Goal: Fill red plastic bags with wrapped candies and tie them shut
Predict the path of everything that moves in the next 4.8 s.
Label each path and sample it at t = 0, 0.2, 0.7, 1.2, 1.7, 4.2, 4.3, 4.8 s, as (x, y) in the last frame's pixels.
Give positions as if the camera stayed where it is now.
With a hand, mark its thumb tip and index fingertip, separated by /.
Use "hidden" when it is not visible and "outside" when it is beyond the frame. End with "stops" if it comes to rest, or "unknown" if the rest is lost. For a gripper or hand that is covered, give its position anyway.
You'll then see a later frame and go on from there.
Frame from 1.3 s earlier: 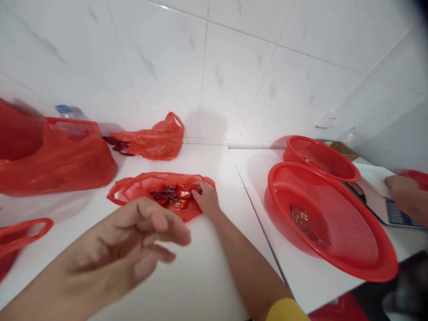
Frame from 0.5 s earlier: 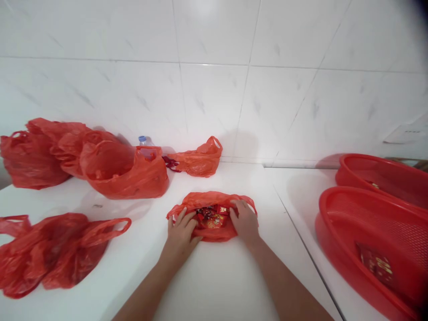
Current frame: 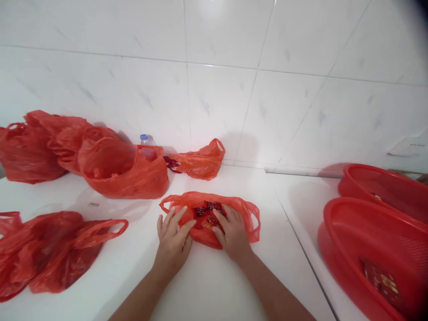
red plastic bag filled with candies: (210, 219) (210, 220) (217, 218) (235, 221) (226, 215) (228, 210) stops
left hand: (186, 233)/(194, 224) (187, 231)/(184, 213) (203, 221)/(184, 204) (197, 220)/(192, 210) (206, 218)/(201, 206) (216, 195)/(216, 194) (215, 194)/(215, 194) (211, 197)/(217, 195)
right hand: (216, 226)/(214, 212) (230, 224)/(227, 210) (241, 230)/(245, 222) (266, 217)/(266, 216) (253, 215)/(250, 213) unknown

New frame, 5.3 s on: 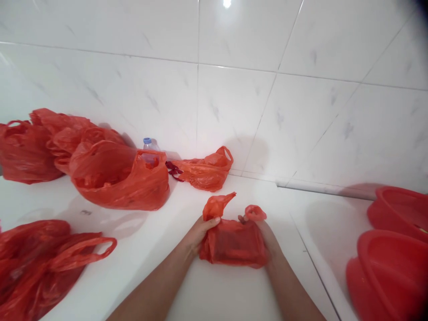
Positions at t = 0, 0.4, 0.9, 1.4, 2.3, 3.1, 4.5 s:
red plastic bag filled with candies: (233, 239) (230, 244) (232, 245) (232, 249) (231, 246) (232, 250) (235, 249)
left hand: (219, 218)/(222, 218) (216, 212)/(217, 223) (219, 213)/(213, 227) (224, 222)/(223, 217) (218, 213)/(220, 213) (224, 215)/(228, 212) (224, 222)/(224, 224)
right hand: (249, 215)/(249, 220) (248, 212)/(235, 226) (243, 213)/(239, 227) (226, 224)/(226, 226) (238, 220)/(230, 210) (232, 218)/(229, 217) (239, 220)/(233, 210)

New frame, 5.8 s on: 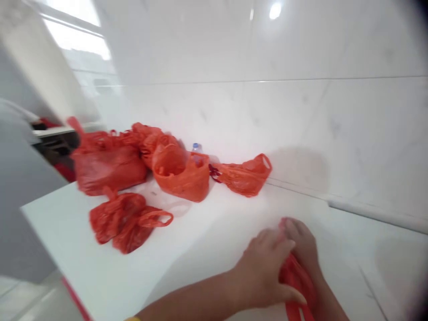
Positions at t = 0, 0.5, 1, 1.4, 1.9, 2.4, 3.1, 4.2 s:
red plastic bag filled with candies: (296, 276) (208, 267) (138, 259) (140, 249) (147, 224) stops
red plastic bag stuffed with spare bags: (181, 175) (181, 175) (181, 175) (181, 175) (181, 175) (181, 175) (226, 221) (286, 197)
right hand: (288, 220)/(285, 220) (286, 224)/(284, 222) (280, 225)/(280, 222) (280, 225)/(278, 222) (283, 224)/(279, 224) (283, 223)/(279, 222) (287, 224)/(284, 221) (294, 248)/(306, 231)

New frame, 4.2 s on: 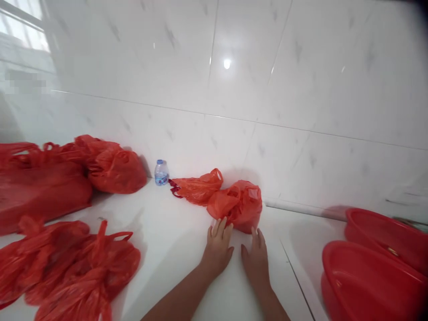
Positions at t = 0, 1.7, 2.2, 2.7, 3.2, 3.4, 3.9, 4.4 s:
red plastic bag stuffed with spare bags: (237, 205) (237, 205) (236, 200) (236, 203) (236, 213) (238, 214) (254, 219) (260, 211)
thin red plastic bag: hidden hidden hidden hidden (246, 209) (249, 209) (281, 188) (273, 258)
left hand: (228, 246)/(232, 225) (229, 248)/(233, 228) (228, 252)/(233, 229) (225, 232)/(230, 213) (227, 234)/(227, 216) (231, 236)/(227, 213) (231, 229)/(228, 212) (232, 225)/(233, 224)
right hand: (245, 243)/(252, 227) (306, 255)/(302, 235) (237, 211)/(239, 197) (238, 216)/(234, 216) (256, 197)/(257, 194) (253, 195)/(254, 189) (302, 175)/(305, 167) (269, 294)/(259, 286)

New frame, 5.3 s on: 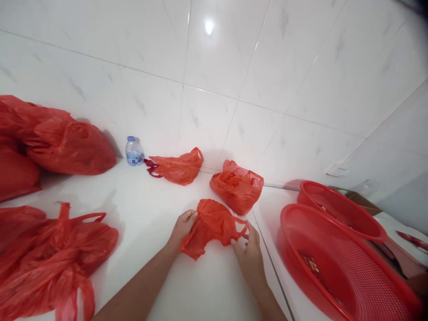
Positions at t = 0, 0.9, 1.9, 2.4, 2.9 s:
thin red plastic bag: (213, 226) (216, 224) (225, 242) (222, 233) (218, 223)
left hand: (200, 213)/(197, 221) (190, 207)/(186, 220) (210, 239)/(219, 233) (194, 233)/(211, 229) (195, 217)/(200, 213)

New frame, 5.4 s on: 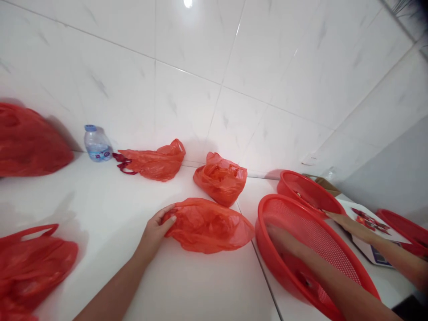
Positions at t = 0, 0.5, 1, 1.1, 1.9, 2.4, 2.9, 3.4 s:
thin red plastic bag: (209, 226) (208, 226) (208, 227) (208, 227) (202, 225) (203, 224) (203, 224) (196, 224)
red plastic colander: (314, 254) (314, 254) (314, 254) (314, 254) (274, 226) (277, 225) (281, 224) (281, 224)
small dark wrapped candy: hidden hidden (268, 225) (268, 219) (185, 225) stops

